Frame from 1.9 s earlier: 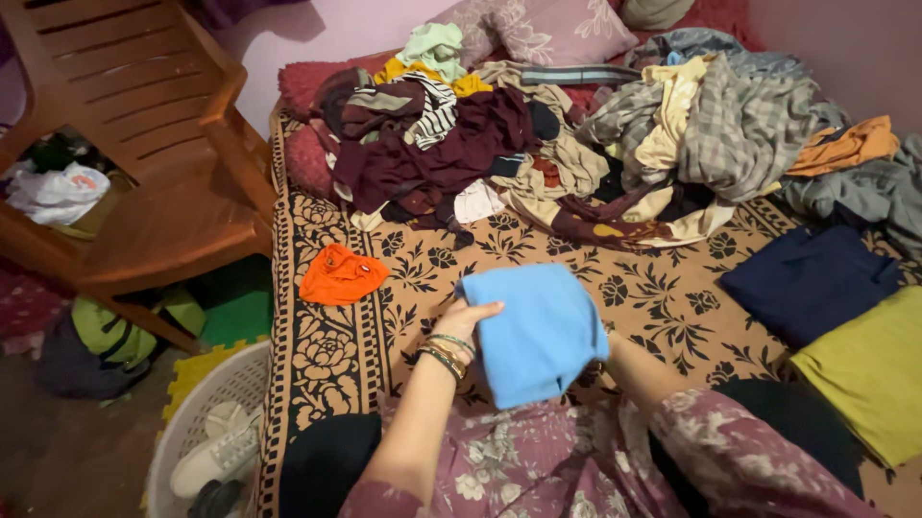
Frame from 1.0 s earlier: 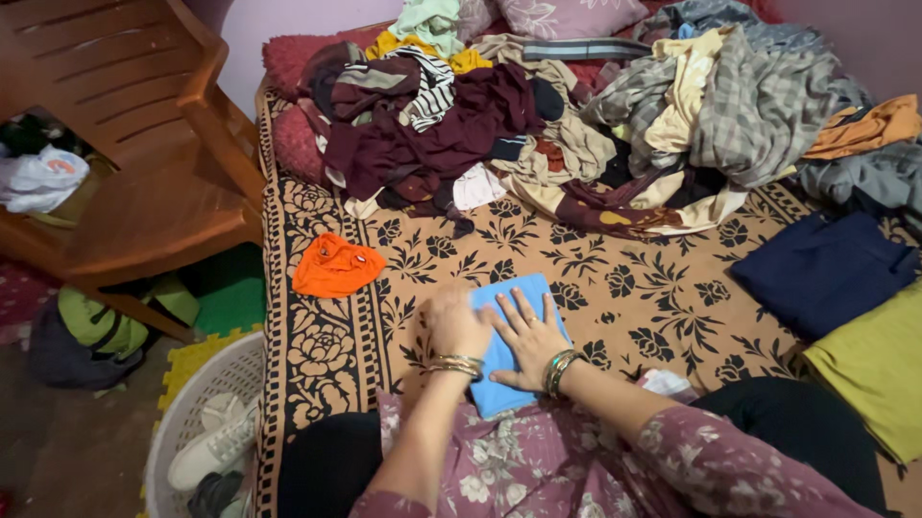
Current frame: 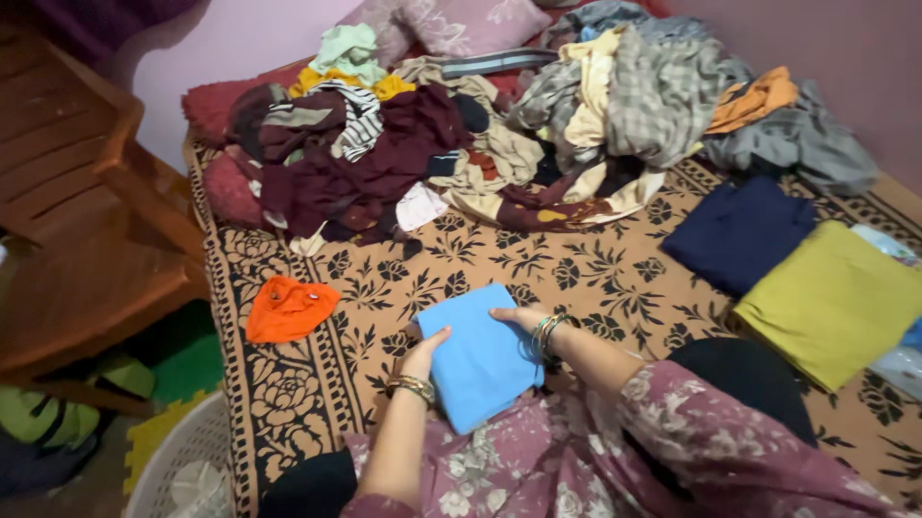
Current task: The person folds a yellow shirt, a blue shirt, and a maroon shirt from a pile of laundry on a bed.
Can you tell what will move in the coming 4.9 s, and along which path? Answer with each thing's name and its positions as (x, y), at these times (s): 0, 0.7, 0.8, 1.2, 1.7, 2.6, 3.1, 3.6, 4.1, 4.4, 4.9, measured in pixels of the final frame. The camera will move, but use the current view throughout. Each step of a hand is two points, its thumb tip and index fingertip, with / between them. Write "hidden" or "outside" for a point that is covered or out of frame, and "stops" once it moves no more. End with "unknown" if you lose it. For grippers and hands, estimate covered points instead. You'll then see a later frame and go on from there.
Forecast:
light blue folded shirt: (480, 355) (746, 187) (750, 226) stops
maroon T-shirt: (367, 165) (367, 165) (367, 165) (367, 165) (367, 165) (376, 151) (366, 253) (424, 309) stops
left hand: (451, 328)/(451, 335) (489, 256)/(505, 248) (473, 265)/(486, 259) (398, 299)/(414, 300) (324, 304)/(338, 304) (310, 287)/(327, 282) (359, 279)/(365, 281) (454, 380)/(438, 368) (460, 340)/(460, 354) (411, 308)/(396, 306) (453, 320)/(452, 308)
right hand: (492, 312)/(496, 320) (783, 190)/(766, 197) (784, 217)/(794, 234) (721, 236)/(777, 201) (581, 230)/(593, 203) (370, 193)/(371, 186) (433, 366)/(407, 363) (503, 362)/(493, 357) (498, 313)/(491, 306) (495, 302)/(500, 308) (494, 325)/(487, 310)

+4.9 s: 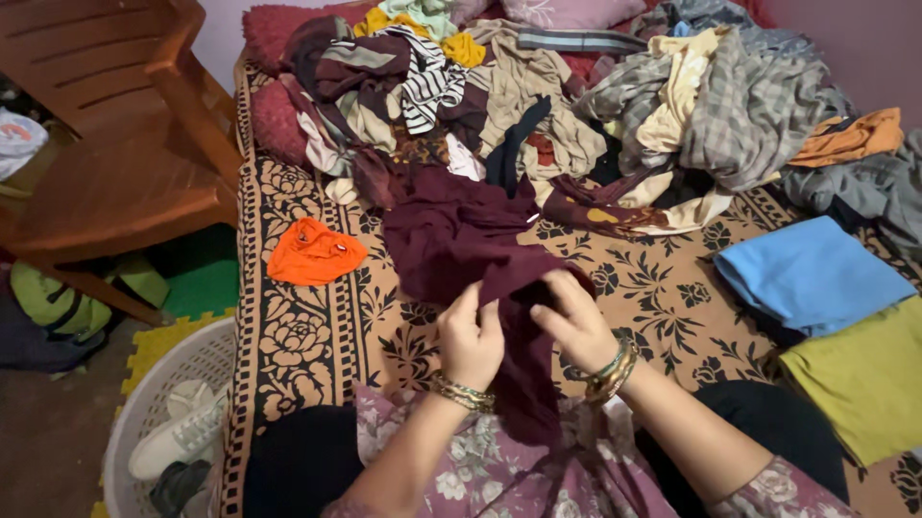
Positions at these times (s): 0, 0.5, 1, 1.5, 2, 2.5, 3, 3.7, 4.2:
maroon T-shirt: (483, 273) (558, 253) (575, 245) (577, 238) (552, 267) (565, 259) (566, 260) (566, 261) (541, 265)
left hand: (498, 295)/(500, 282) (560, 339)/(549, 320) (506, 332)/(493, 314) (499, 329)/(468, 279) (468, 275)/(468, 284) (500, 291)/(506, 277) (503, 290)/(507, 293) (478, 280)/(486, 284) (380, 236)/(397, 232)
right hand: (537, 310)/(532, 293) (652, 209)/(657, 203) (573, 306)/(600, 276) (521, 315)/(518, 297) (599, 239)/(604, 235) (510, 298)/(534, 286) (515, 299)/(514, 293) (532, 280)/(533, 282) (777, 173)/(771, 179)

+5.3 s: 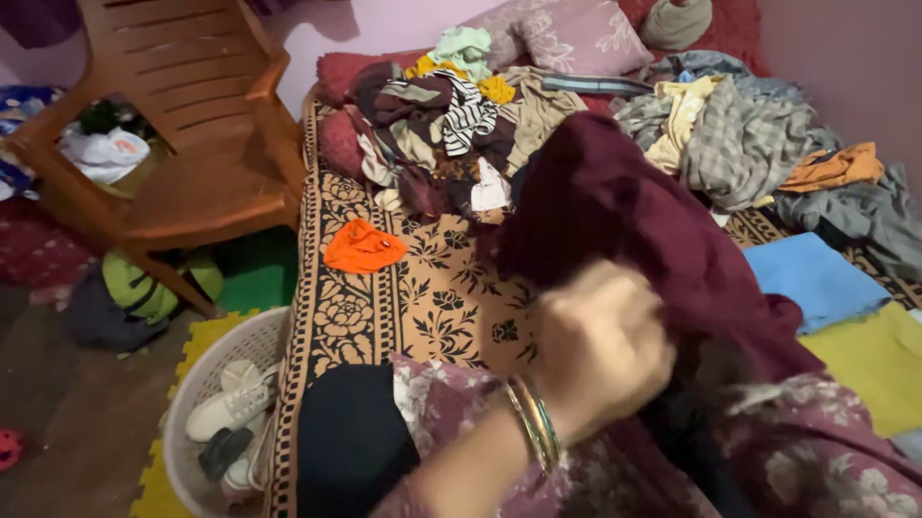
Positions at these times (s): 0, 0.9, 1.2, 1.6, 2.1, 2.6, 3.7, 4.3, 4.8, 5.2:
maroon T-shirt: (641, 237) (489, 238) (528, 205) (588, 192) (559, 174) (514, 273) (538, 245) (576, 233) (532, 196) (591, 197)
left hand: (640, 304)/(629, 302) (349, 116)/(350, 122) (417, 116)/(404, 103) (542, 236)/(544, 197) (436, 180)/(439, 157) (534, 133)/(535, 128) (583, 126)/(602, 132) (572, 113)/(601, 112) (422, 87)/(433, 79) (446, 264)/(424, 248)
right hand: (571, 232)/(568, 219) (600, 177)/(599, 156) (615, 61)/(596, 65) outside outside (513, 218)/(533, 193) (556, 163)/(544, 145) (543, 138)/(523, 137) (659, 61)/(655, 78) (693, 20)/(695, 13)

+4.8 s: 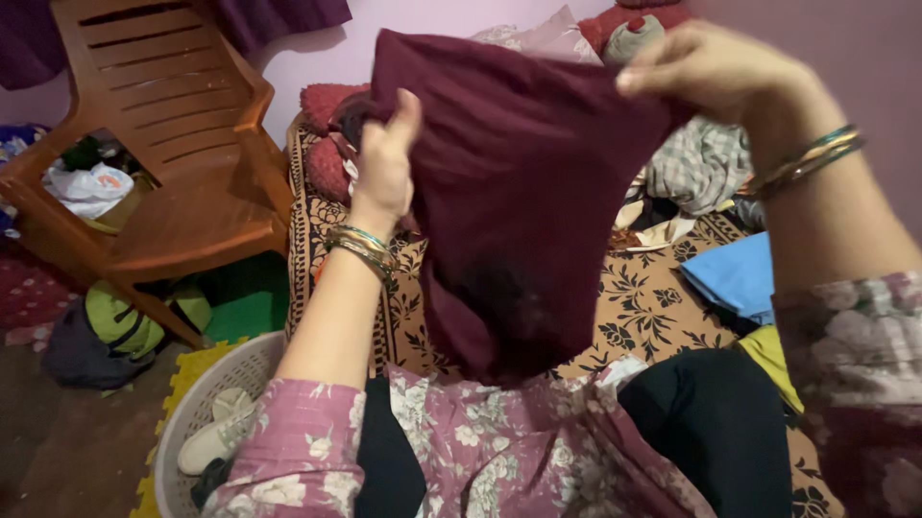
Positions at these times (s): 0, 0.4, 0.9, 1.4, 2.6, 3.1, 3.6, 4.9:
maroon T-shirt: (519, 201) (573, 204) (505, 218) (603, 154) (498, 12) (506, 250) (507, 268) (486, 258)
left hand: (417, 104)/(426, 98) (439, 270)/(418, 256) (438, 86)/(467, 81) (437, 228)/(434, 226) (218, 22)/outside (371, 348)/(364, 351) (352, 325)/(352, 349) (328, 311)/(314, 304)
right hand: (627, 79)/(625, 95) (655, 45)/(657, 39) (526, 194)/(543, 191) outside outside (682, 316)/(677, 317) (676, 312)/(680, 321) (521, 321)/(523, 301)

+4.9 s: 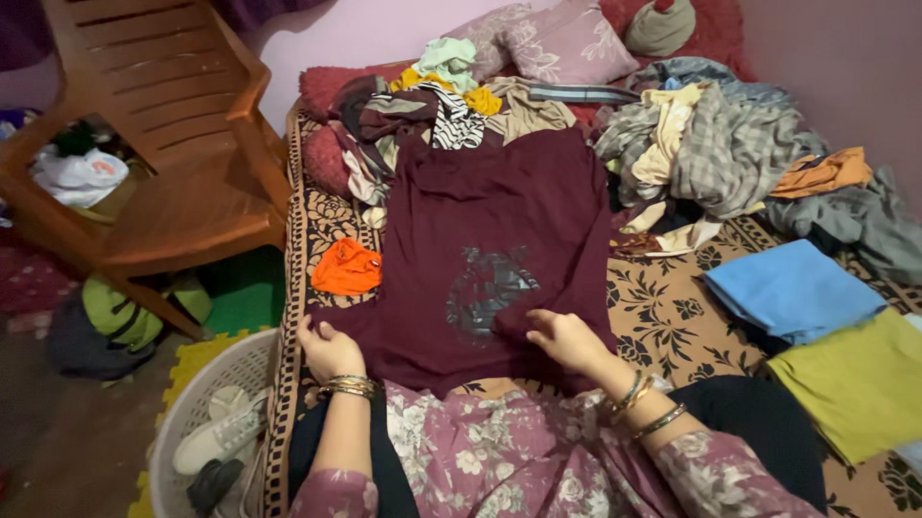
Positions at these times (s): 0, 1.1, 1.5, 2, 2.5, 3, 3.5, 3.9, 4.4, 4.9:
maroon T-shirt: (490, 266) (503, 266) (510, 272) (511, 262) (507, 259) (507, 261) (510, 262) (505, 267) (493, 261) (492, 253)
left hand: (324, 326)/(309, 319) (436, 357)/(428, 349) (427, 368)/(425, 362) (507, 337)/(503, 333) (565, 331)/(559, 304) (573, 315)/(561, 311) (574, 306)/(570, 301) (573, 307)/(550, 296) (536, 317)/(529, 327) (546, 311)/(539, 309)
right hand: (528, 335)/(530, 311) (581, 359)/(609, 324) (614, 364)/(612, 358) (590, 308)/(604, 303) (597, 160)/(593, 158) (584, 173)/(593, 173) (597, 145)/(604, 142) (597, 155)/(608, 161) (519, 150)/(528, 139) (569, 292)/(577, 295)

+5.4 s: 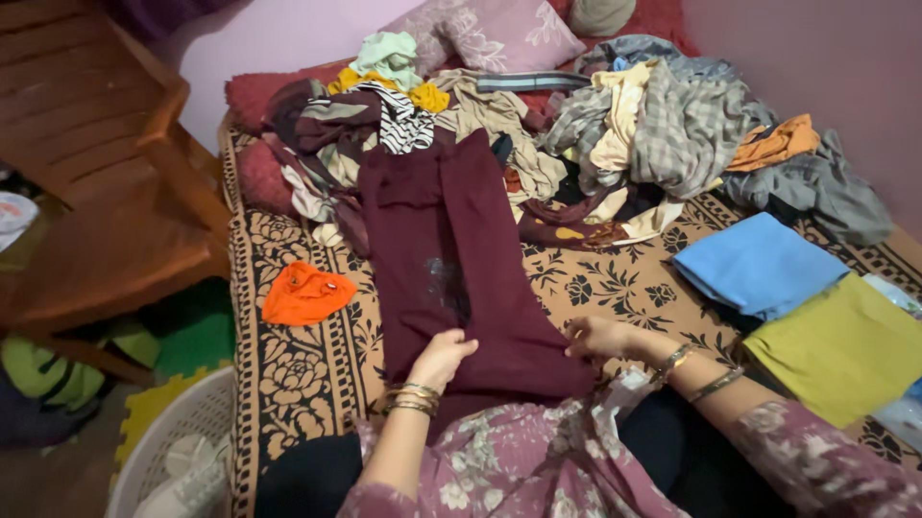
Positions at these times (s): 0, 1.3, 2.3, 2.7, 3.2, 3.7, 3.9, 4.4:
maroon T-shirt: (454, 273) (453, 284) (459, 273) (464, 274) (475, 260) (480, 267) stops
left hand: (476, 343)/(475, 345) (413, 341)/(429, 332) (462, 302)/(448, 271) (408, 216)/(386, 203) (399, 153)/(398, 155) (466, 195)/(442, 189) (477, 346)/(433, 325) (442, 404)/(414, 392)
right hand: (569, 354)/(570, 346) (457, 345)/(456, 317) (524, 331)/(538, 330) (511, 342)/(534, 321) (532, 366)/(536, 345) (552, 343)/(551, 327) (553, 338)/(554, 322) (550, 352)/(550, 327)

